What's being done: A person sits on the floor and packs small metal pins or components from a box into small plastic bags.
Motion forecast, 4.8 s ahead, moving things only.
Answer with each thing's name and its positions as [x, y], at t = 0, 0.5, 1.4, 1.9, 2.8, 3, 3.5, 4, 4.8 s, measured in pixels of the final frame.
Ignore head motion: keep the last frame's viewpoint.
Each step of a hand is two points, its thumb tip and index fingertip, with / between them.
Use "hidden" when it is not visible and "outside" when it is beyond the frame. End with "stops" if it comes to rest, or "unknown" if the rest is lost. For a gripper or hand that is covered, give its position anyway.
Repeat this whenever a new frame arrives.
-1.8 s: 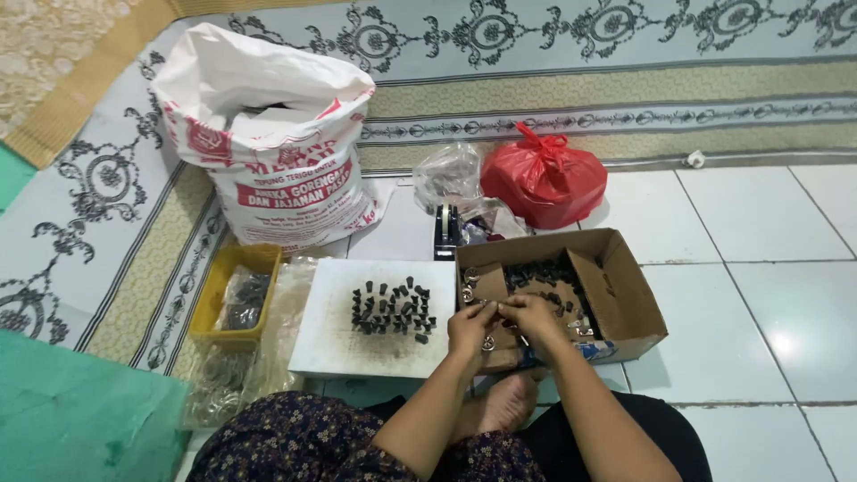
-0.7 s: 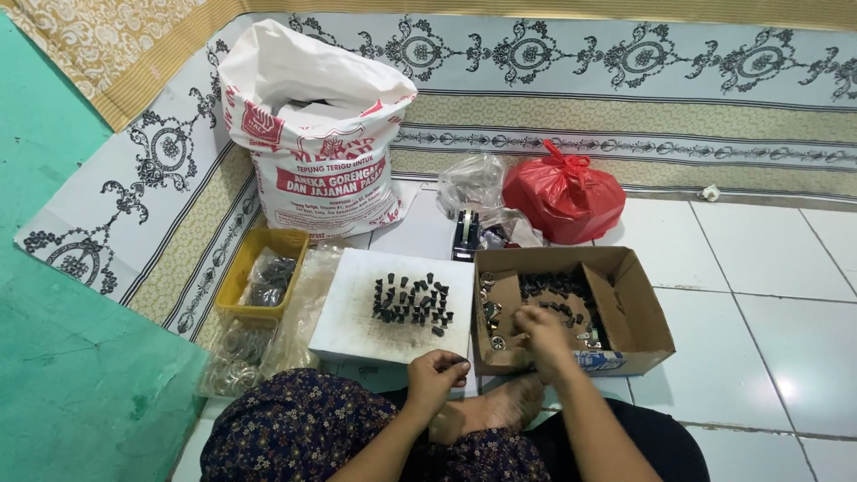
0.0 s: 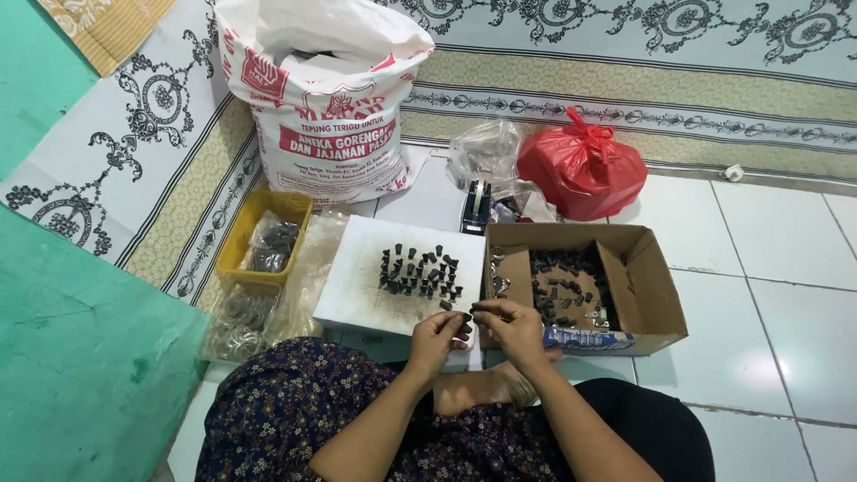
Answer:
small black component: [467, 316] [468, 328] [476, 336] [467, 309] [472, 266] hidden hidden hidden hidden
left hand: [460, 317]/[466, 317] [462, 329]/[465, 330] [470, 334]/[470, 333] [460, 309]/[459, 306] [476, 269]/[478, 250] [506, 269]/[509, 254] [563, 298]/[564, 291] [560, 291]/[556, 286] [494, 315]/[494, 303]
right hand: [479, 318]/[478, 306] [477, 335]/[474, 325] [478, 334]/[480, 330] [469, 318]/[472, 308] [481, 280]/[474, 268] [540, 265]/[535, 253] [585, 287]/[580, 291] [578, 279]/[575, 286] [505, 306]/[503, 305]

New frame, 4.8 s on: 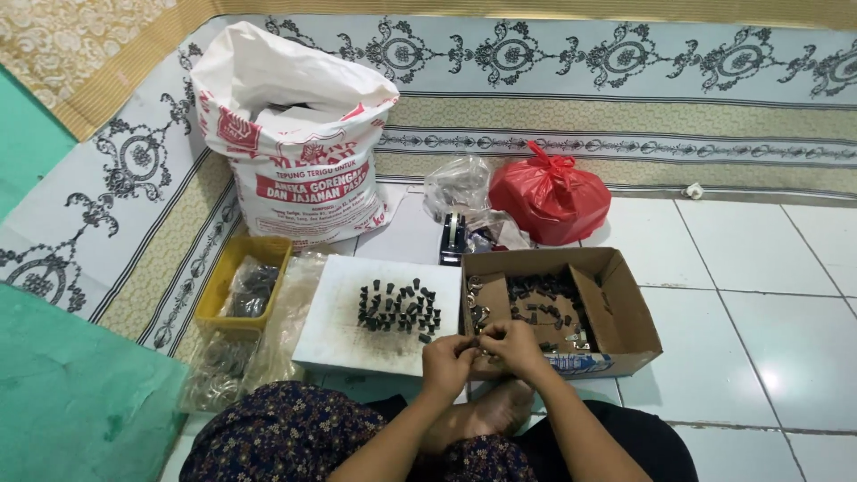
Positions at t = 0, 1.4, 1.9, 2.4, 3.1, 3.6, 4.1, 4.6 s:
small black component: [475, 343] [461, 351] [462, 360] [466, 363] [455, 302] [451, 298] hidden hidden
left hand: [472, 354]/[472, 341] [458, 357]/[454, 351] [457, 366]/[454, 359] [460, 368]/[459, 360] [441, 301]/[446, 290] [437, 308]/[447, 287] [523, 305]/[527, 296] [541, 330]/[539, 292]
right hand: [483, 344]/[481, 342] [466, 346]/[466, 345] [466, 360]/[471, 359] [472, 363]/[471, 362] [461, 306]/[461, 298] [461, 307]/[455, 297] [557, 312]/[555, 307] [549, 308]/[547, 307]

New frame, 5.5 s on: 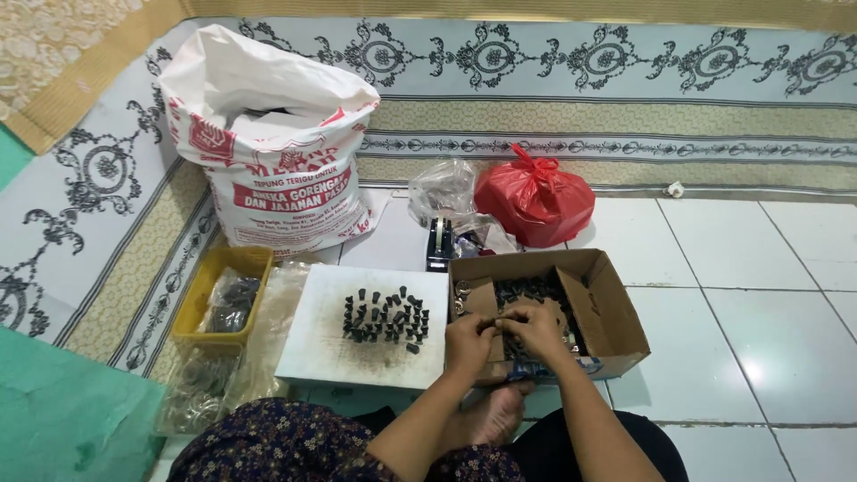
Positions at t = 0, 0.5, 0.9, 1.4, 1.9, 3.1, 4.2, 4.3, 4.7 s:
small black component: [491, 323] [470, 353] [443, 364] [442, 362] [438, 367] [443, 363] hidden hidden hidden
left hand: [492, 328]/[491, 326] [471, 359]/[466, 353] [444, 373]/[441, 362] [441, 368]/[438, 362] [435, 373]/[433, 367] [437, 371]/[433, 363] [456, 294]/[456, 279] [475, 292]/[478, 280] [516, 317]/[517, 313]
right hand: [503, 325]/[502, 320] [484, 336]/[485, 337] [467, 340]/[475, 337] [446, 365]/[446, 351] [450, 370]/[443, 361] [447, 367]/[448, 360] [480, 288]/[473, 273] [513, 289]/[508, 274] [528, 300]/[526, 296]

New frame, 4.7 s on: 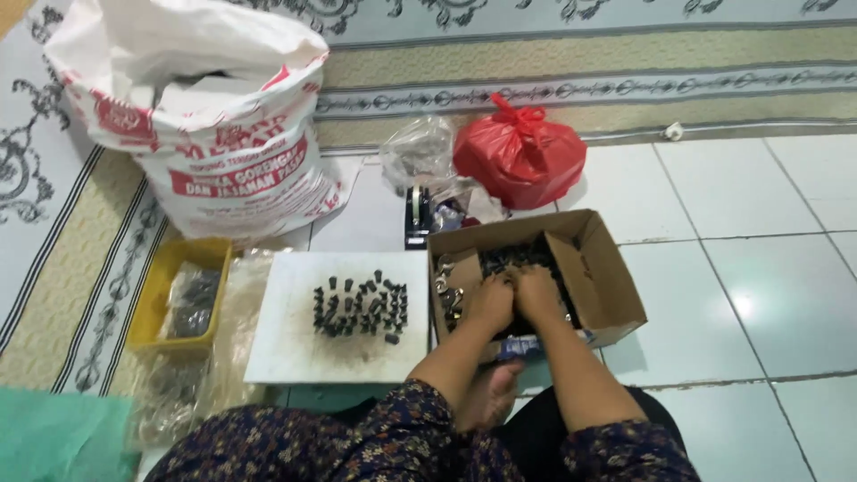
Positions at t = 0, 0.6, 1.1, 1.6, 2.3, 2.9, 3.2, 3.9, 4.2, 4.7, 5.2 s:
small black component: hidden hidden [476, 297] [445, 351] [418, 359] [427, 376] [415, 377] [296, 312] [305, 308] hidden hidden
left hand: [504, 301]/[505, 296] [508, 303]/[505, 299] [476, 306]/[472, 301] [447, 358]/[442, 349] [417, 367]/[414, 356] [419, 387]/[419, 376] [406, 384]/[407, 374] [294, 312]/[292, 302] [302, 314]/[302, 305] [268, 312]/[259, 299] [219, 343]/[220, 337]
right hand: [516, 282]/[514, 278] [514, 287]/[516, 275] [481, 296]/[484, 295] [458, 323]/[459, 320] [423, 361]/[423, 355] [432, 384]/[432, 373] [416, 378]/[418, 372] [307, 314]/[307, 312] [315, 314]/[313, 310] [297, 312]/[290, 301] [243, 331]/[239, 318]

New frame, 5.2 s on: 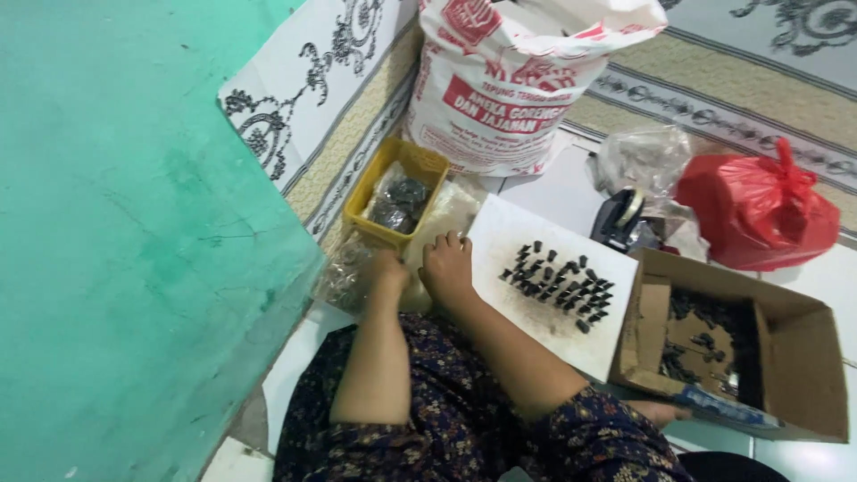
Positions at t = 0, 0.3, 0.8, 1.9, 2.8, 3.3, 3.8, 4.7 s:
small clear plastic bag: hidden hidden hidden [398, 235] [462, 319] [563, 374] [591, 443] [575, 421]
left hand: [403, 268]/[398, 262] [408, 273]/[404, 271] [402, 265]/[404, 268] [402, 249]/[388, 247] [399, 249]/[400, 247] [490, 314]/[476, 300] [595, 445]/[574, 417] [594, 449]/[593, 419]
right hand: [428, 268]/[431, 255] [429, 266]/[433, 263] [417, 258]/[423, 260] [523, 348]/[524, 337] [525, 370]/[517, 351] [634, 423]/[639, 413] [592, 418]/[594, 424] [582, 399]/[597, 365]

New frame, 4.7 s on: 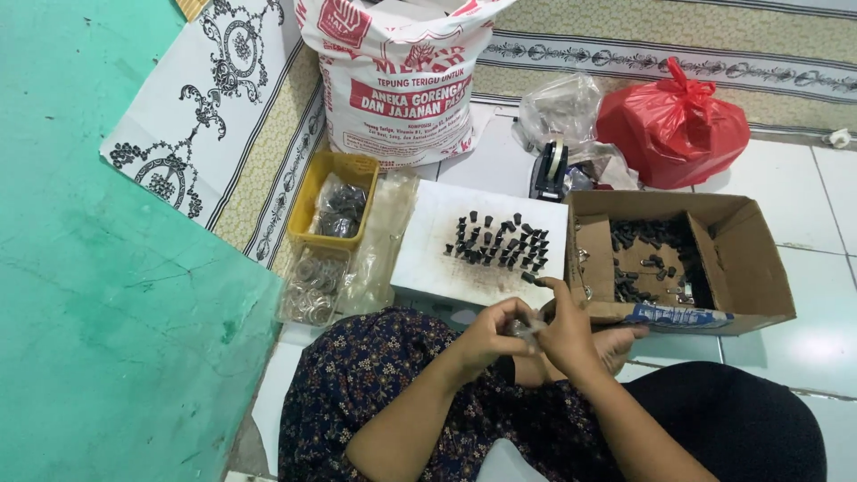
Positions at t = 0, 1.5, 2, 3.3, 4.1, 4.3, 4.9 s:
small clear plastic bag: [528, 336] [482, 284] [424, 254] [488, 260] [474, 257] [466, 248] [468, 248]
left hand: [540, 353]/[538, 328] [461, 296]/[478, 285] [417, 269]/[419, 255] [489, 274]/[482, 256] [483, 268]/[476, 242] [461, 256]/[460, 230] [462, 256]/[467, 227]
right hand: [534, 317]/[542, 283] [491, 292]/[489, 260] [505, 274]/[521, 223] [520, 244]/[518, 223] [484, 252]/[481, 233] [504, 226]/[502, 208] [492, 248]/[478, 221]

